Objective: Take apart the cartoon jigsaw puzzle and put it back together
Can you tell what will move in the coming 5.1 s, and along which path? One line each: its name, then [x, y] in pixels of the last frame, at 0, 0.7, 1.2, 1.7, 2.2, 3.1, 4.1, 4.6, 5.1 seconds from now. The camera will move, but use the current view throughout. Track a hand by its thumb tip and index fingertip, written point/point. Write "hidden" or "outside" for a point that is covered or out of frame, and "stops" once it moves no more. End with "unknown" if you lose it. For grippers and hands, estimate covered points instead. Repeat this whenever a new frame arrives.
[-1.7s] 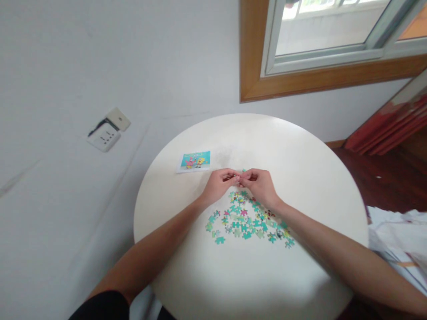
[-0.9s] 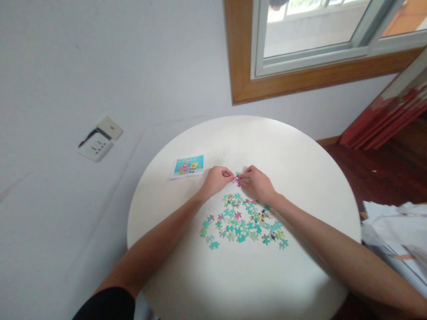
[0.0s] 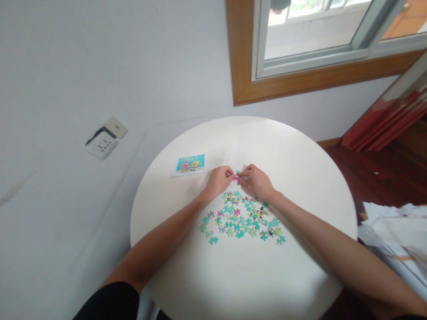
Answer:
magenta jigsaw piece: [237, 212] [237, 212] [237, 212] [237, 212] [237, 212] [237, 212] [236, 211] [236, 182] [236, 179]
green and pink jigsaw piece: [236, 200] [233, 199] [242, 179] [238, 181] [233, 181] [219, 187] [228, 190] hidden hidden
left hand: [235, 176]/[235, 177] [228, 177]/[229, 180] [238, 185]/[238, 178] [239, 187]/[238, 185] [233, 183]/[233, 181] [218, 189]/[217, 187] [228, 189]/[229, 193] [234, 183]/[236, 183] [235, 181]/[235, 180]
right hand: [239, 181]/[237, 176] [238, 205]/[234, 205] [242, 177]/[245, 178] [239, 183]/[241, 184] [247, 176]/[242, 176] [247, 182]/[243, 184] [238, 211]/[235, 213] [234, 181]/[237, 188] [242, 178]/[238, 177]

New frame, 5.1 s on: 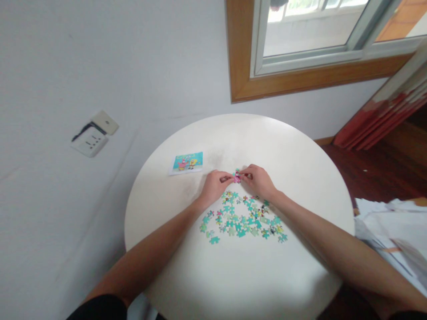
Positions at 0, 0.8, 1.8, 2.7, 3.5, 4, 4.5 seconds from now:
left hand: [236, 179]/[235, 179] [235, 181]/[238, 181] [213, 205]/[215, 201] [227, 185]/[227, 186] [236, 187]/[238, 183] [236, 187]/[237, 184] [224, 172]/[229, 170]
right hand: [242, 176]/[238, 175] [240, 180]/[236, 176] [242, 179]/[237, 176] [242, 182]/[236, 176] [240, 181]/[237, 176] [240, 181]/[237, 176] [222, 201]/[218, 203]

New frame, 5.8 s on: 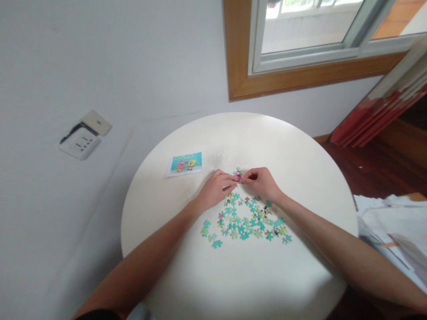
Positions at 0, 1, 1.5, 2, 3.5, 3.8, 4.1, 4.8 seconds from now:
right hand: [243, 180]/[242, 182] [248, 177]/[248, 180] [243, 185]/[244, 184] [242, 185]/[243, 183] [246, 185]/[246, 186] [246, 188]/[244, 187] [246, 190]/[245, 189] [243, 187]/[242, 191]

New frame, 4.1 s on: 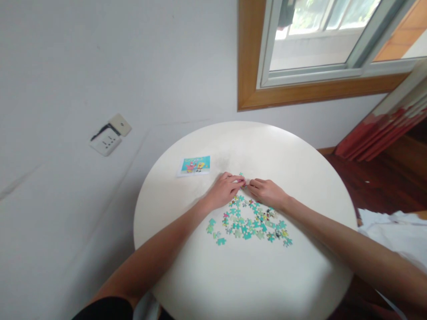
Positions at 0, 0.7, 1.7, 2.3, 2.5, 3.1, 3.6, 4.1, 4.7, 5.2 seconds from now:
left hand: [240, 187]/[247, 185] [238, 188]/[246, 184] [235, 190]/[246, 185] stops
right hand: [250, 193]/[249, 192] [248, 189]/[246, 194] [244, 188]/[246, 191] [262, 179]/[258, 180] [253, 181]/[249, 180] [248, 181]/[243, 180] [248, 181]/[244, 183] [247, 182]/[247, 183] [247, 181]/[247, 183] [246, 183]/[242, 183]

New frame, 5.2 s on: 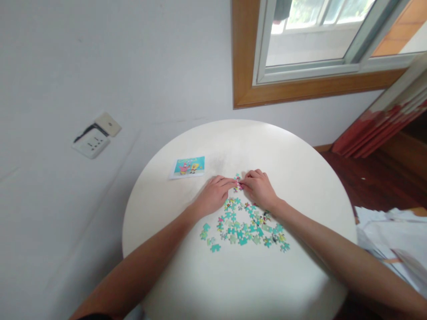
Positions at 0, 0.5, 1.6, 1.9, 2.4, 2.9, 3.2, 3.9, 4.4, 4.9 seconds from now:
left hand: [227, 191]/[241, 185] [235, 192]/[238, 187] [236, 193]/[238, 188] [236, 194]/[238, 186] [236, 195]/[240, 190] [238, 195]/[238, 191] [237, 194]/[238, 190] [236, 192]/[239, 188] [237, 187]/[238, 185] [236, 187]/[237, 186]

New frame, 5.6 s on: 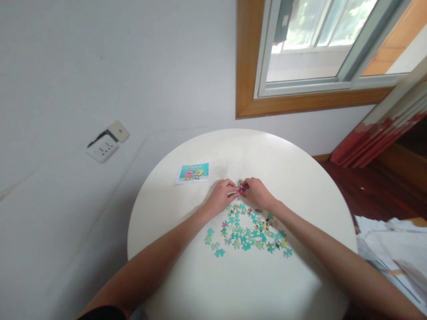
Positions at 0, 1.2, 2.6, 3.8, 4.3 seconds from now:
right hand: [243, 191]/[244, 189] [243, 195]/[244, 198] [246, 191]/[242, 193] [246, 190]/[243, 189] [244, 183]/[241, 180]

